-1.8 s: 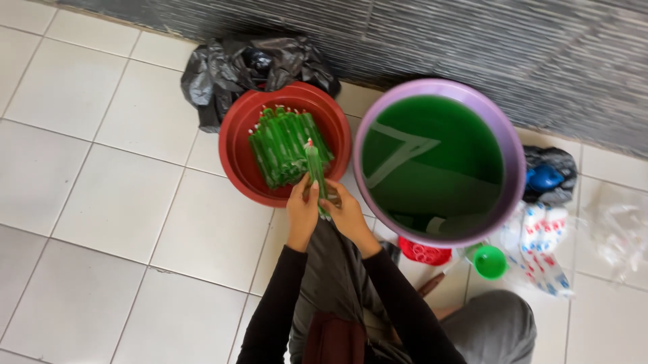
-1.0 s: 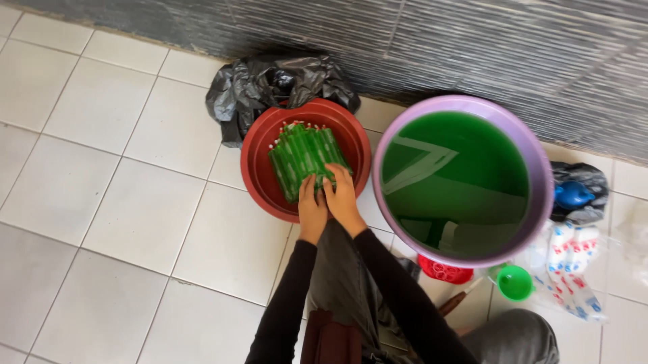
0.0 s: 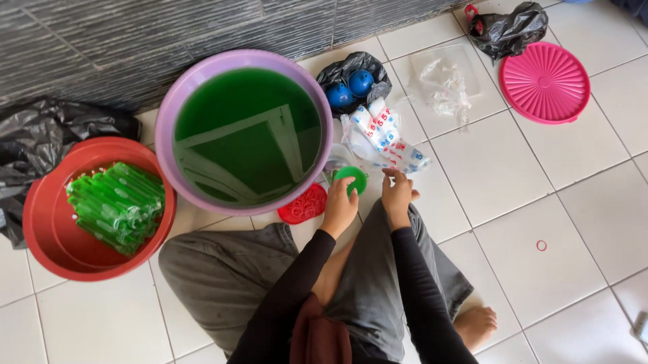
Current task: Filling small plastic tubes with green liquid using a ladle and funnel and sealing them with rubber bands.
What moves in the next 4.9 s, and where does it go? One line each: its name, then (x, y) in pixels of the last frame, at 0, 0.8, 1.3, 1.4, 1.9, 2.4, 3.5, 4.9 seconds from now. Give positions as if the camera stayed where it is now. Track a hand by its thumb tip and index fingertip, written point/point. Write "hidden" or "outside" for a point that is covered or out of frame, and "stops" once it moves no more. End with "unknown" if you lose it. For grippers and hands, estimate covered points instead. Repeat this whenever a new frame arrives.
clear plastic tube sleeve: hidden hidden (397, 186) (397, 190) (390, 201) (386, 206) (311, 218) (271, 289)
green plastic funnel: (350, 181) (350, 181) (350, 181) (350, 181) (350, 181) (350, 181) (339, 189) (305, 200)
left hand: (355, 191)/(354, 179) (359, 190)/(365, 181) (393, 176)/(390, 182) (397, 180)/(392, 187) (382, 174)/(382, 179) (384, 166)/(381, 168) (315, 223)/(312, 220) (287, 231)/(288, 229)
right hand: (386, 177)/(384, 172) (380, 165)/(382, 164) (401, 186)/(402, 180) (398, 187)/(402, 188) (392, 215)/(390, 220) (386, 220)/(383, 221) (353, 206)/(352, 202) (323, 213)/(320, 213)

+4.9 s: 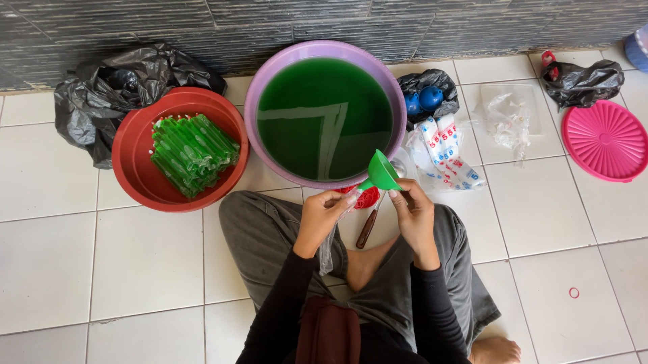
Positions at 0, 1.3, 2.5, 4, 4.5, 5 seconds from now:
clear plastic tube sleeve: (327, 246) (321, 240) (330, 233) (321, 195) (321, 197) (324, 213)
green plastic funnel: (380, 174) (372, 182) (374, 184) (304, 177) (316, 177) (323, 188)
metal ladle with wooden handle: (378, 205) (378, 205) (378, 205) (398, 189) (344, 87) (343, 133)
left hand: (355, 197)/(353, 197) (347, 203)/(350, 203) (347, 196)/(349, 193) (307, 189)/(282, 159) (317, 188)/(300, 154) (324, 201)/(307, 166)
right hand: (393, 190)/(390, 189) (384, 200)/(382, 201) (387, 202)/(385, 203) (390, 198)/(403, 195) (349, 105)/(353, 102) (354, 142)/(354, 140)

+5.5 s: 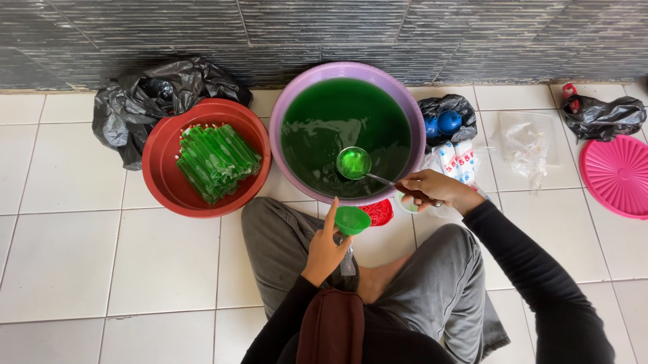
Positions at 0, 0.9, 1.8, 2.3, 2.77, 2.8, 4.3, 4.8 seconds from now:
clear plastic tube sleeve: (347, 259) (357, 207) (354, 202) (351, 200) (351, 197) (351, 196) (349, 185) (364, 206)
green plastic funnel: (351, 220) (365, 166) (364, 160) (356, 150) (358, 142) (360, 142) (373, 141) (373, 162)
metal ladle with wooden handle: (383, 181) (408, 178) (410, 171) (415, 155) (417, 167) (418, 167) (424, 172) (409, 172)
left hand: (349, 238)/(336, 200) (363, 177)/(347, 142) (363, 172)/(347, 133) (359, 167)/(340, 126) (361, 157)/(348, 116) (362, 157)/(350, 116) (368, 158)/(367, 119) (369, 182)/(361, 132)
right hand: (403, 183)/(400, 186) (431, 189)/(424, 184) (434, 193)/(426, 182) (439, 182)/(431, 169) (431, 187)/(428, 180) (430, 188)/(428, 180) (425, 200)/(426, 191) (411, 207)/(414, 195)

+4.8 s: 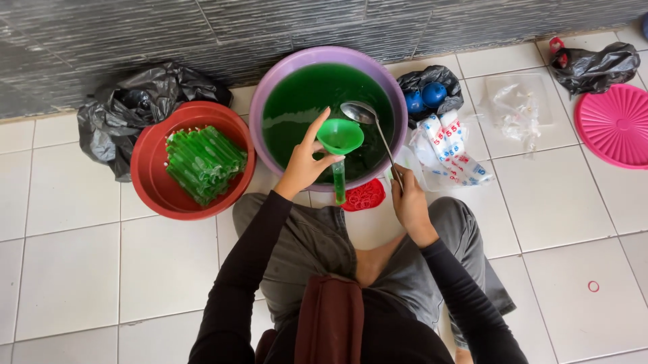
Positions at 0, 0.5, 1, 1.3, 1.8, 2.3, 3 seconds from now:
clear plastic tube sleeve: (339, 182) (345, 188) (385, 178) (383, 177) (380, 177) (380, 171) (369, 178)
green plastic funnel: (340, 136) (361, 150) (394, 151) (394, 155) (407, 166) (412, 175) (402, 172)
metal ladle with wooden handle: (385, 144) (410, 157) (402, 195) (390, 192) stops
left hand: (343, 158)/(326, 108) (360, 170)/(352, 122) (386, 164)/(370, 122) (383, 162)/(384, 137) (393, 171)/(392, 145) (390, 162)/(390, 161) (383, 169)/(375, 167)
right hand: (394, 180)/(397, 167) (416, 192)/(418, 183) (401, 215)/(403, 207) (416, 188)/(415, 178) (424, 166)/(420, 165) (427, 182)/(427, 185) (378, 170)/(376, 162)

